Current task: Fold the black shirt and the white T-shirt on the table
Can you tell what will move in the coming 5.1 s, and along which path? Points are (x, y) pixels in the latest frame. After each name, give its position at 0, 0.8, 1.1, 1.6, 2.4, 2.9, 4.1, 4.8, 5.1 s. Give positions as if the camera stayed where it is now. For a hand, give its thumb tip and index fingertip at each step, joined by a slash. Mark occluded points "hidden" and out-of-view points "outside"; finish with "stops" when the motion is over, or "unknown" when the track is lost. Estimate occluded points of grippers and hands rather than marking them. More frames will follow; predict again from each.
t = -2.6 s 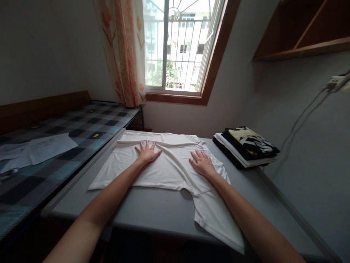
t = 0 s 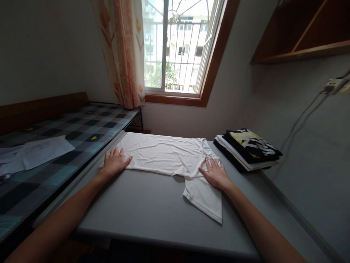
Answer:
white T-shirt: (168, 156) (170, 147) (170, 151) (170, 151) (168, 154) stops
left hand: (132, 157)/(123, 151) (140, 147)/(132, 140) (137, 153)/(131, 144) (136, 155)/(131, 148) (132, 151)/(127, 149) (131, 152)/(129, 147) (135, 150)/(131, 143) (140, 149)/(135, 143) (137, 151)/(132, 145)
right hand: (200, 167)/(206, 159) (201, 152)/(208, 146) (202, 159)/(209, 154) (191, 164)/(194, 156) (199, 158)/(202, 161) (201, 151)/(202, 151) (195, 152)/(198, 147) (191, 157)/(198, 151) (191, 157)/(197, 150)

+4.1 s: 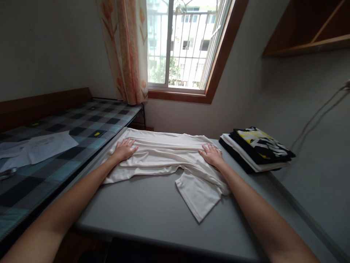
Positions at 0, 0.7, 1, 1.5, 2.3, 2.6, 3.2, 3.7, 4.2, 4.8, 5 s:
white T-shirt: (171, 156) (172, 154) (171, 154) (171, 151) stops
left hand: (137, 147)/(134, 140) (143, 146)/(138, 140) (140, 149)/(135, 142) (142, 144)/(138, 140) (144, 144)/(139, 137) (140, 148)/(135, 141) (134, 151)/(131, 144) (134, 150)/(133, 146) (135, 150)/(135, 144) (138, 152)/(138, 148) (139, 153)/(139, 147)
right hand: (199, 150)/(203, 145) (195, 156)/(202, 150) (195, 155)/(201, 148) (195, 150)/(199, 147) (198, 151)/(202, 145) (199, 162)/(203, 154) (198, 167)/(207, 158) (203, 163)/(210, 156) (205, 161)/(211, 154) (227, 158)/(221, 153) (225, 161)/(218, 156)

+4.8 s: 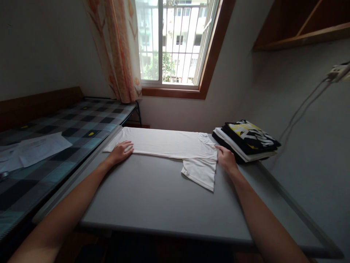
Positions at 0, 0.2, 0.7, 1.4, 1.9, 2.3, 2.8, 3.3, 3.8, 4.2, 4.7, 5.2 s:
left hand: (133, 149)/(133, 145) (134, 150)/(134, 145) (134, 150)/(134, 146) (134, 148)/(134, 150) (133, 149)/(134, 148) (139, 150)/(141, 149) (184, 172)/(189, 169) (188, 168)/(186, 170) (184, 172)/(193, 168) (190, 171)/(190, 171) (192, 185)/(196, 169) (190, 165)/(191, 166)
right hand: (219, 150)/(214, 146) (217, 153)/(212, 149) (212, 154)/(209, 153) (203, 164)/(205, 166) (212, 182)/(205, 172) (207, 175)/(207, 174) (207, 167)/(207, 169) (208, 163)/(209, 165) (206, 165)/(207, 166) (205, 163)/(205, 164) (205, 161)/(205, 162) (205, 158)/(206, 159)

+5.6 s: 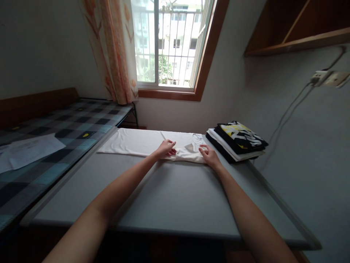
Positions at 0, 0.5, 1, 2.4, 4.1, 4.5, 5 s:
left hand: (177, 143)/(175, 144) (174, 156)/(180, 151) (177, 151)/(178, 146) (180, 156)/(178, 157) (178, 158)/(181, 158) (178, 156)/(177, 155) (128, 141)/(124, 137)
right hand: (198, 149)/(198, 148) (200, 151)/(197, 151) (197, 154)/(194, 145) (194, 150)/(192, 150) (207, 154)/(209, 157) stops

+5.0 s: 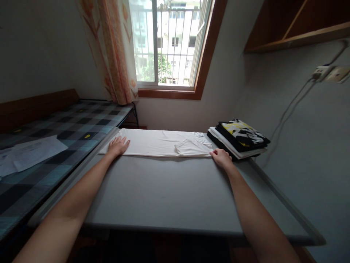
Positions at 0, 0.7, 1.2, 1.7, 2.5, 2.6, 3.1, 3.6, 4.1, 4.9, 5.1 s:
left hand: (130, 141)/(126, 138) (124, 147)/(123, 144) (130, 151)/(130, 146) (134, 152)/(135, 153) (121, 149)/(120, 147) (127, 151)/(127, 150) (130, 153)/(127, 154) (133, 153)/(129, 154) (134, 157)/(132, 156) stops
right hand: (211, 152)/(212, 156) (207, 150)/(207, 150) (203, 154)/(204, 156) (197, 157)/(200, 159) (204, 153)/(206, 157) (202, 154)/(204, 157) (208, 150)/(208, 153) (201, 157)/(201, 157) (205, 152)/(204, 152) (192, 157)/(191, 158) (192, 156)/(191, 158)

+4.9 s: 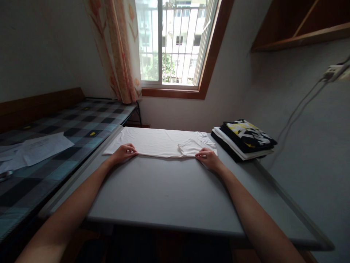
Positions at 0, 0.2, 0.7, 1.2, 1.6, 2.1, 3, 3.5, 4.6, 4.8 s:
left hand: (139, 154)/(137, 155) (139, 154)/(137, 154) (139, 152)/(137, 153) (130, 154)/(133, 153) (113, 147)/(117, 142) (110, 138)/(111, 137) (113, 138)/(113, 138) (100, 138)/(102, 139) (104, 137)/(106, 137) (103, 133)/(105, 133)
right hand: (196, 156)/(195, 157) (196, 156)/(194, 157) (196, 155)/(194, 157) (207, 157)/(202, 155) (215, 156)/(209, 154) (214, 151)/(211, 150) (209, 154)/(208, 153) (216, 159)/(214, 158) (218, 163)/(215, 162) (214, 151)/(212, 151)

